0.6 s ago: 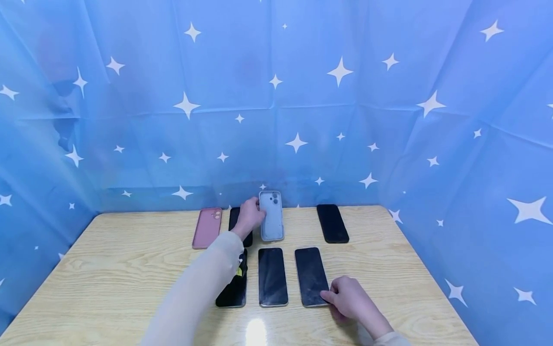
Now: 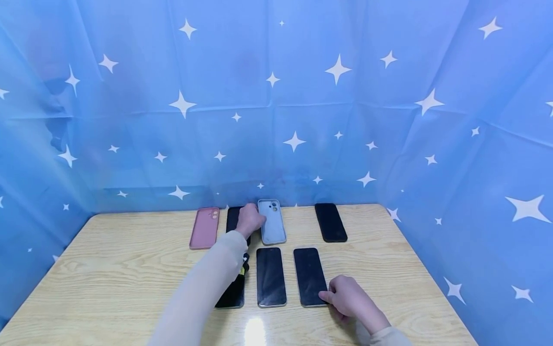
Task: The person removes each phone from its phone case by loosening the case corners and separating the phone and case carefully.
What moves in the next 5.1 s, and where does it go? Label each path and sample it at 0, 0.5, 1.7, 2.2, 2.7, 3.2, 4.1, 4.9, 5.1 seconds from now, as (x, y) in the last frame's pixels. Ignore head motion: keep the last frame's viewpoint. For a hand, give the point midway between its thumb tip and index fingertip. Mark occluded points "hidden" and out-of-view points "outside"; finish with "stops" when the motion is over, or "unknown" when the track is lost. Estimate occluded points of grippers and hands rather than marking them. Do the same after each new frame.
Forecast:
black-screen smartphone: (330, 222) (330, 222) (330, 222) (329, 222) (328, 221) (318, 221) (286, 218) (285, 226) (289, 230)
black phone case: (330, 223) (330, 223) (330, 223) (329, 223) (328, 222) (318, 222) (286, 219) (285, 227) (289, 230)
left hand: (266, 217) (268, 220) (285, 214) (286, 218) (284, 218) (281, 220) (288, 235) (288, 240) (290, 245)
right hand: (334, 300) (335, 297) (347, 235) (340, 239) (339, 235) (336, 226) (305, 231) (304, 230) (307, 220)

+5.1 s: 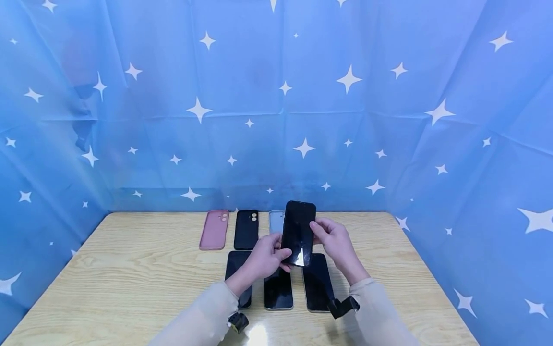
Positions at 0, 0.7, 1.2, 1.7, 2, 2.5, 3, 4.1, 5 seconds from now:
black-screen smartphone: (298, 234) (303, 236) (306, 237) (307, 237) (303, 232) (296, 223) (291, 216) (297, 214) (294, 218)
black phone case: (298, 234) (303, 236) (306, 237) (307, 237) (303, 232) (297, 223) (292, 216) (299, 215) (294, 218)
left hand: (298, 248) (302, 252) (303, 254) (304, 251) (301, 246) (296, 238) (294, 231) (300, 227) (294, 233)
right hand: (316, 225) (326, 216) (333, 217) (328, 214) (323, 215) (316, 226) (310, 236) (312, 231) (311, 241)

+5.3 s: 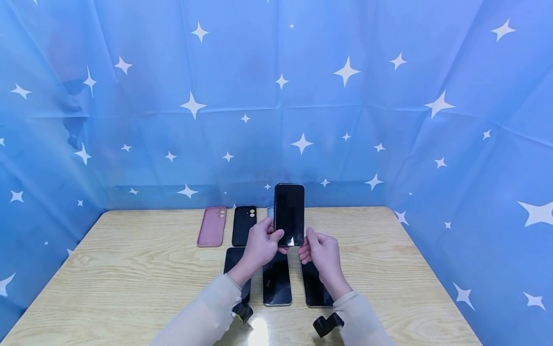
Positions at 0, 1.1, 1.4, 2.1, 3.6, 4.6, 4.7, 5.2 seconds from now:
black-screen smartphone: (289, 215) (293, 216) (294, 218) (301, 219) (333, 228) (349, 247) (350, 250) (354, 264)
black phone case: (289, 214) (283, 214) (282, 216) (285, 218) (296, 208) (302, 203) stops
left hand: (290, 230) (290, 231) (292, 233) (290, 231) (295, 221) (302, 216) stops
right hand: (310, 238) (304, 242) (309, 245) (319, 243) (354, 251) (372, 270) (373, 272) (378, 285)

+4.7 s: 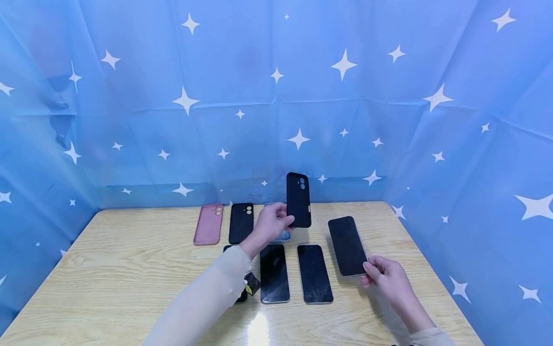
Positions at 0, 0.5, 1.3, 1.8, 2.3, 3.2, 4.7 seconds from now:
black-screen smartphone: (348, 246) (352, 260) (350, 270) stops
black phone case: (299, 200) (297, 199) (298, 201) (300, 202) (301, 207) (304, 214) (306, 221)
left hand: (299, 212) (297, 211) (299, 216) (303, 218) (302, 219) (307, 223) (309, 225)
right hand: (371, 268) (376, 281) (373, 291) (375, 295) (378, 286) (360, 248) (357, 245)

